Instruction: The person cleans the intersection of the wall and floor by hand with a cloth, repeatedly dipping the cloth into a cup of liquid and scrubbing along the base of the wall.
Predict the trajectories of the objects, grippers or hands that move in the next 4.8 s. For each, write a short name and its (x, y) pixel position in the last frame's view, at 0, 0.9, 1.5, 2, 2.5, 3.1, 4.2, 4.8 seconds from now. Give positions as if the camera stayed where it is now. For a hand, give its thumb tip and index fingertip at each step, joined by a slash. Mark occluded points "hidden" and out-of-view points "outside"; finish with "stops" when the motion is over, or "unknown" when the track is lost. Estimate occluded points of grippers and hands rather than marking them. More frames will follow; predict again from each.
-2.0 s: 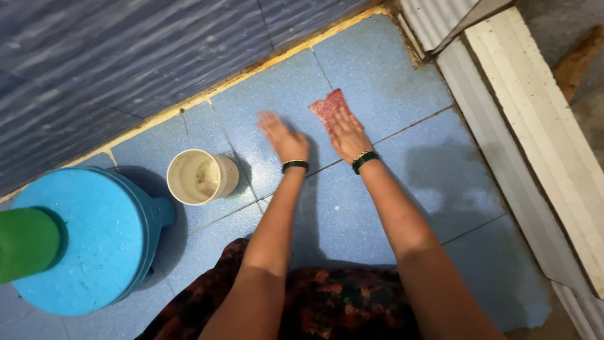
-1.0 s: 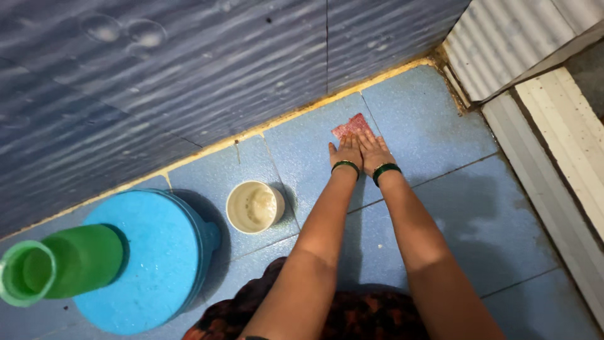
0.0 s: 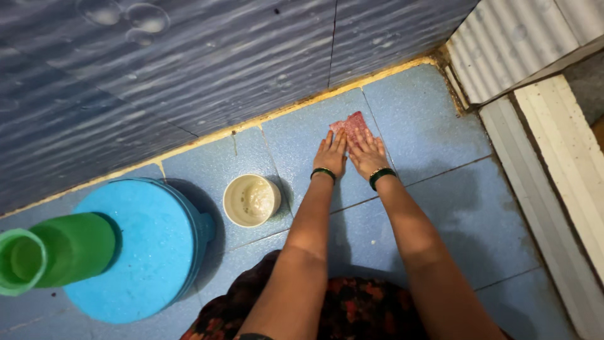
pink cleaning cloth: (350, 129) (314, 106) (372, 87) (350, 100) (309, 112) (356, 93) (431, 82) (442, 111)
left hand: (343, 156)/(343, 133) (324, 120)/(312, 104) (345, 127)/(328, 97) (336, 139)/(309, 104) (310, 134)/(287, 114) (352, 145)/(345, 103) (373, 141)/(365, 97) (411, 160)/(421, 123)
right hand: (351, 156)/(350, 138) (323, 128)/(318, 113) (367, 103)/(366, 86) (336, 118)/(339, 97) (308, 129)/(297, 113) (353, 109)/(351, 93) (417, 99)/(427, 81) (431, 126)/(440, 111)

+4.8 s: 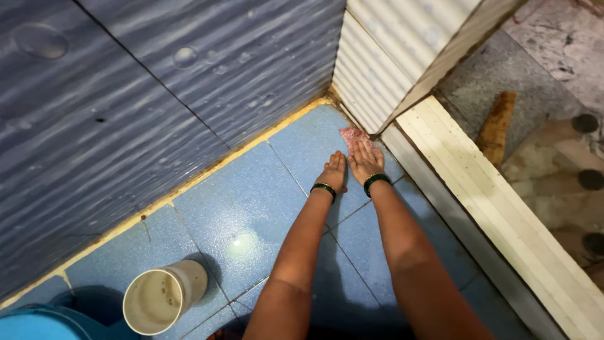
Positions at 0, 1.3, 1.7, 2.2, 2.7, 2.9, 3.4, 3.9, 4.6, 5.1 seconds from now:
pink cleaning cloth: (356, 141) (349, 160) (311, 148) (318, 118) (306, 140) (305, 135) (339, 117) (287, 147) (325, 149) (271, 185)
left hand: (343, 192)/(342, 155) (326, 203)/(314, 163) (312, 200)/(293, 155) (311, 202)/(295, 153) (312, 202)/(295, 153) (311, 202)/(294, 153) (311, 202)/(294, 153) (312, 196)/(276, 163) (301, 215)/(270, 179) (274, 207)/(259, 185)
right hand: (350, 157)/(355, 140) (333, 182)/(341, 160) (312, 171)/(307, 154) (312, 138)/(313, 120) (313, 162)/(303, 147) (312, 157)/(303, 141) (326, 134)/(335, 116) (291, 169)/(283, 153) (315, 169)/(320, 148) (277, 211)/(267, 192)

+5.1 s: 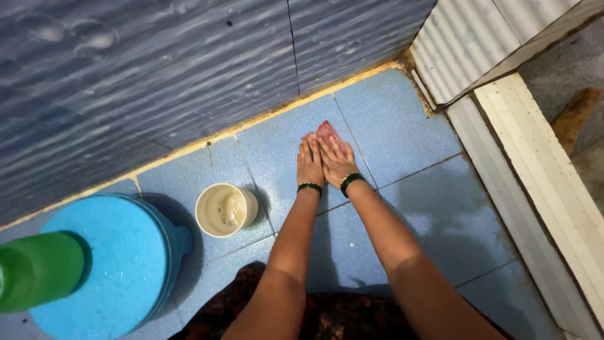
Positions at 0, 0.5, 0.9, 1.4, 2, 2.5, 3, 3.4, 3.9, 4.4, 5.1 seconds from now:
pink cleaning cloth: (325, 139) (374, 135) (331, 151) (354, 145) (377, 144) (360, 160) (437, 171) (430, 168) (449, 160) (462, 185) (470, 198)
left hand: (322, 161)/(312, 137) (335, 184)/(311, 148) (331, 181)/(311, 152) (333, 188)/(311, 156) (332, 189)/(312, 158) (352, 189)/(343, 158) (385, 205)/(385, 164) (404, 207)/(410, 166) (418, 213)/(424, 169) (420, 212)/(430, 166) (419, 210)/(430, 162)
right hand: (325, 165)/(319, 145) (364, 155)/(366, 134) (332, 179)/(326, 156) (349, 169)/(349, 146) (370, 168)/(371, 146) (355, 188)/(352, 164) (422, 189)/(431, 169) (412, 188)/(422, 167) (432, 175)/(447, 158) (450, 201)/(463, 187) (457, 216)/(469, 199)

